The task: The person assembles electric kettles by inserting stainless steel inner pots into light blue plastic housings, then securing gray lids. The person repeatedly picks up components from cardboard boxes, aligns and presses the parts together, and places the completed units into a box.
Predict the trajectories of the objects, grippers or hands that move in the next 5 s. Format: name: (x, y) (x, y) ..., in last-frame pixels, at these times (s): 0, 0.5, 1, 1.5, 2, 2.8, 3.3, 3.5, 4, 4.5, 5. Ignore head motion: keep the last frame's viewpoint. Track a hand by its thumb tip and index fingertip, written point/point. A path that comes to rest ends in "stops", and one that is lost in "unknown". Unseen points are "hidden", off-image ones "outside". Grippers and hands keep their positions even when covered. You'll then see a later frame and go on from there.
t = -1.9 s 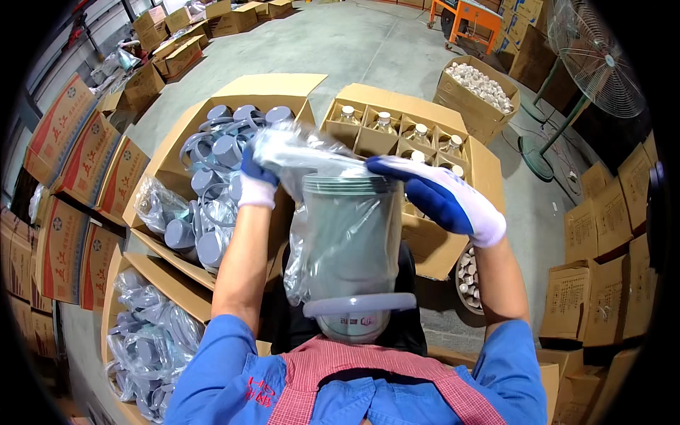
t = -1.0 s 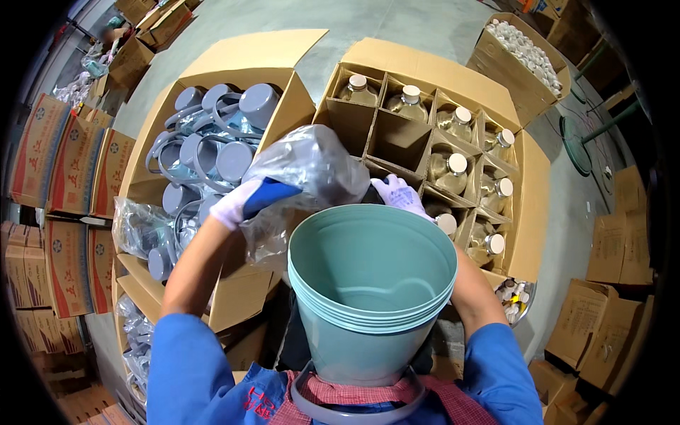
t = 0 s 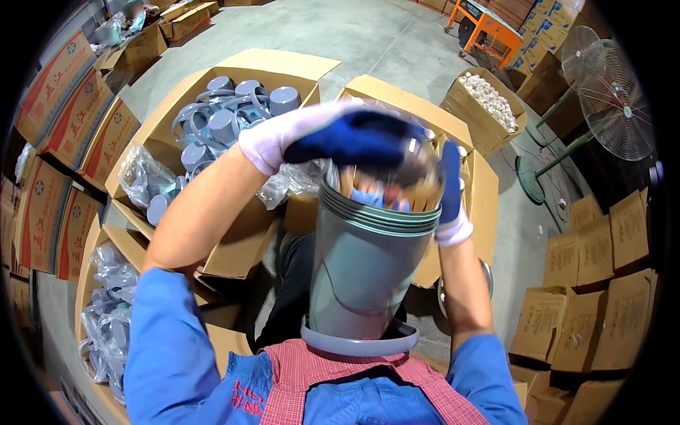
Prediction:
silver glass flask liner: (388, 175) (374, 203) stops
round gray screw-on base: (318, 158) (312, 160) (390, 133) (412, 115) hidden hidden (401, 92) (398, 88) (398, 88) (386, 98) (426, 87)
clear plastic bag: (292, 183) (300, 179) (400, 111) (415, 94) (420, 74) (427, 94) (403, 85) (394, 87) (339, 26) (352, 140) (381, 118)
left hand: (394, 161)/(415, 127) (312, 134)/(311, 133) (392, 87)/(394, 54) (418, 56)/(402, 34) (428, 45)/(435, 38) (419, 71)/(427, 70) (399, 83)/(396, 71) (392, 98)/(386, 63) (296, 74)/(303, 72) (324, 183)/(327, 180) (397, 125)/(424, 112)
right hand: (449, 139)/(396, 130) (424, 161)/(401, 158) (420, 74)/(420, 83) (446, 73)/(439, 69) (465, 78)/(459, 69) (474, 87)/(456, 89) (416, 125)/(416, 129) (423, 98)/(419, 98) (446, 110)/(442, 107) (379, 104)/(382, 88) (418, 106)/(425, 85)

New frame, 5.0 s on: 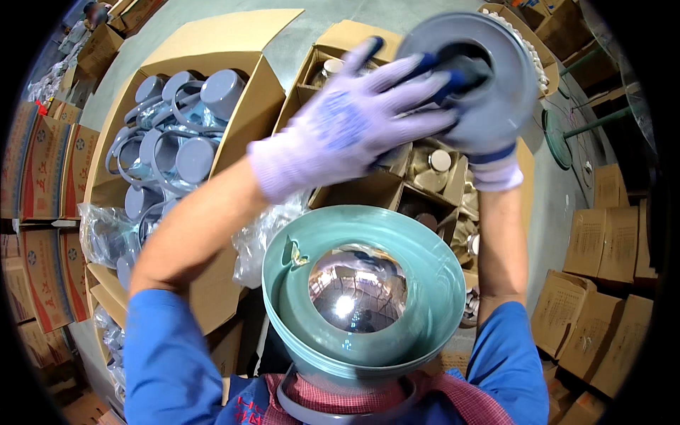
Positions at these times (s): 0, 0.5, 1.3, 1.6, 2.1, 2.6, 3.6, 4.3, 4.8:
green plastic flask housing: (361, 310) (361, 310) (334, 343) (331, 334) (333, 327) (342, 311) (384, 316) (342, 369) (406, 389)
round gray screw-on base: (467, 83) (364, 394) (368, 370) (357, 400) (338, 404) (316, 406) (386, 344) (350, 421) outside
clear plastic bag: (266, 236) (266, 236) (266, 236) (266, 236) (266, 236) (266, 236) (269, 308) (262, 307) (262, 307)
left hand: (394, 135)/(450, 113) (326, 409)/(335, 381) (357, 414)/(372, 379) (346, 415)/(359, 388) (334, 394)/(345, 379) (281, 354)/(302, 329) (286, 387)/(296, 370) outside outside
right hand: (436, 95)/(449, 50) (494, 264)/(404, 227) (434, 411)/(417, 294) (420, 390)/(425, 354) (374, 372)/(379, 360) (335, 391)/(367, 383) (512, 331)/(437, 317) (483, 331)/(353, 322) outside

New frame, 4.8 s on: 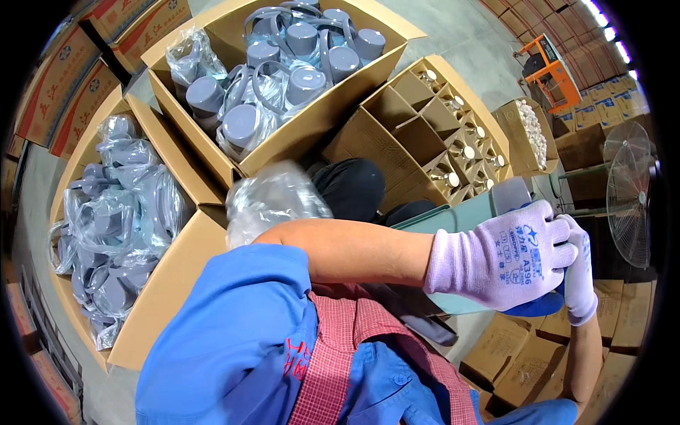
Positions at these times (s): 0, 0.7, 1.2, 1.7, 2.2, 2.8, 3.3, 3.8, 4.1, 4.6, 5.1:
green plastic flask housing: (452, 250) (459, 249) (443, 195) (443, 195) (443, 195) (443, 195) (443, 195) (443, 195) (443, 195) (398, 201) (426, 144)
round gray screw-on base: (518, 218) (539, 205) (488, 142) (488, 142) (488, 142) (488, 142) (488, 142) (488, 142) (488, 142) (454, 120) hidden
clear plastic bag: (274, 202) (271, 216) (407, 112) (430, 105) (445, 139) (467, 113) (442, 130) (459, 89) (440, 154) (407, 147) (428, 133)
left hand: (538, 295)/(541, 278) (269, 188)/(270, 180) (358, 1)/outside (470, 78)/(473, 83) (440, 63)/(441, 70) (476, 83)/(477, 81) (387, 87)/(392, 74) (473, 83)/(478, 78) (405, 132)/(407, 128) (333, 225)/(349, 213) (361, 231)/(389, 194)
right hand: (546, 250)/(549, 225) (552, 212)/(549, 196) (518, 106)/(509, 94) (509, 112)/(499, 105) (498, 164)/(493, 151) (523, 132)/(515, 117) (498, 147)/(487, 136) (486, 100)/(473, 94) (471, 177)/(469, 166) (368, 334)/(363, 322) (429, 284)/(430, 282)

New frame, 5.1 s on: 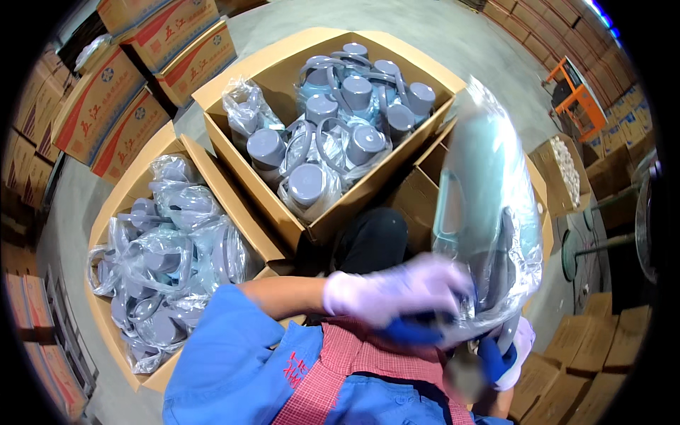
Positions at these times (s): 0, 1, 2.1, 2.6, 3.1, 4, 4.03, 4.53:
green plastic flask housing: (487, 223) (292, 108) hidden hidden hidden hidden hidden hidden
clear plastic bag: (489, 212) (292, 105) hidden hidden hidden hidden hidden hidden
blue plastic flask housing: hidden hidden (476, 260) (526, 268) (487, 253) (440, 267) stops
round gray screw-on base: hidden hidden (525, 191) (543, 217) (536, 193) (505, 207) (505, 207) (523, 198)
silver glass flask liner: (471, 131) (471, 131) (471, 131) (471, 131) (471, 131) (483, 132) (493, 129) (528, 180)
left hand: (429, 299)/(455, 269) (324, 76)/(318, 64) (387, 349)/(414, 350) (531, 196)/(536, 171) (533, 186)/(547, 176) (482, 133)/(493, 122) (491, 135)/(505, 125) (547, 132)/(546, 119)
right hand: (481, 339)/(483, 338) (468, 231)/(472, 212) (539, 189)/(525, 183) (564, 238)/(555, 206) (562, 194)/(543, 187) (539, 200)/(534, 196) (534, 191)/(526, 186) (538, 219)/(525, 199)

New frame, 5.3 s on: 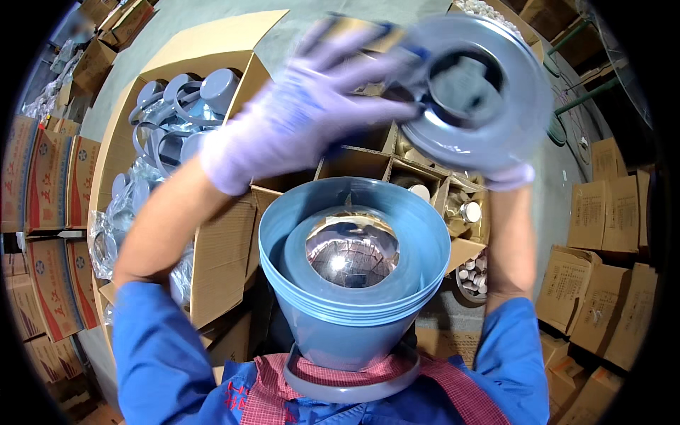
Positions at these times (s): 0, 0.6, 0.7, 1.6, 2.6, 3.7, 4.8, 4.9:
blue plastic flask housing: (351, 287) (351, 287) (351, 287) (343, 300) (355, 280) (400, 270) (337, 230) (349, 215)
round gray screw-on base: (470, 93) (370, 256) (361, 262) (324, 330) (321, 301) (347, 185) (259, 214) (263, 214)
clear plastic bag: hidden hidden hidden hidden hidden (149, 186) (243, 305) (267, 312)
left hand: (368, 129)/(424, 94) (340, 318)/(357, 240) (347, 352)/(356, 249) (230, 281)/(284, 241) (240, 290)/(276, 244) (147, 161)/(151, 151) (201, 343)/(220, 322) (243, 366)/(252, 353)
right hand: (414, 106)/(415, 60) (456, 170)/(369, 181) (465, 230)/(395, 197) (458, 349)/(400, 300) (477, 296)/(407, 225) (394, 124)/(326, 144) outside/(342, 416) (371, 418)/(359, 407)

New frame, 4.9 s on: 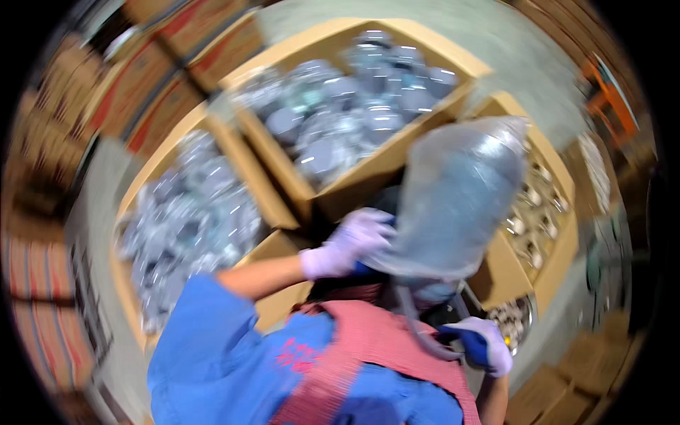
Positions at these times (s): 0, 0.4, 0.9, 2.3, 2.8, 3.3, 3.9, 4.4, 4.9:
blue plastic flask housing: (457, 212) (457, 227) (457, 150) hidden hidden hidden hidden hidden hidden
clear plastic bag: (452, 197) (447, 210) (454, 153) hidden hidden hidden hidden hidden hidden
green plastic flask housing: hidden hidden hidden (198, 151) (369, 122) (467, 249) (488, 196) stops
round gray screw-on base: hidden hidden hidden hidden hidden (526, 205) (522, 169) (521, 131) (488, 154)
clear plastic bag: hidden hidden hidden (188, 149) (460, 325) (460, 325) hidden hidden hidden
left hand: (364, 246)/(378, 241) (423, 212)/(423, 207) (190, 167)/(187, 143) (116, 248)/(104, 239) (242, 229)/(239, 207) (513, 188)/(522, 175) (499, 133)/(505, 123) (513, 114)/(512, 114) (489, 121)/(488, 114)
right hand: (450, 345)/(443, 330) (493, 322)/(482, 314) (497, 206)/(500, 205) (283, 72)/(278, 72) (547, 207)/(541, 189) (556, 209)/(533, 188) (557, 164)/(543, 151) (550, 135)/(523, 124) (515, 140)/(519, 123)

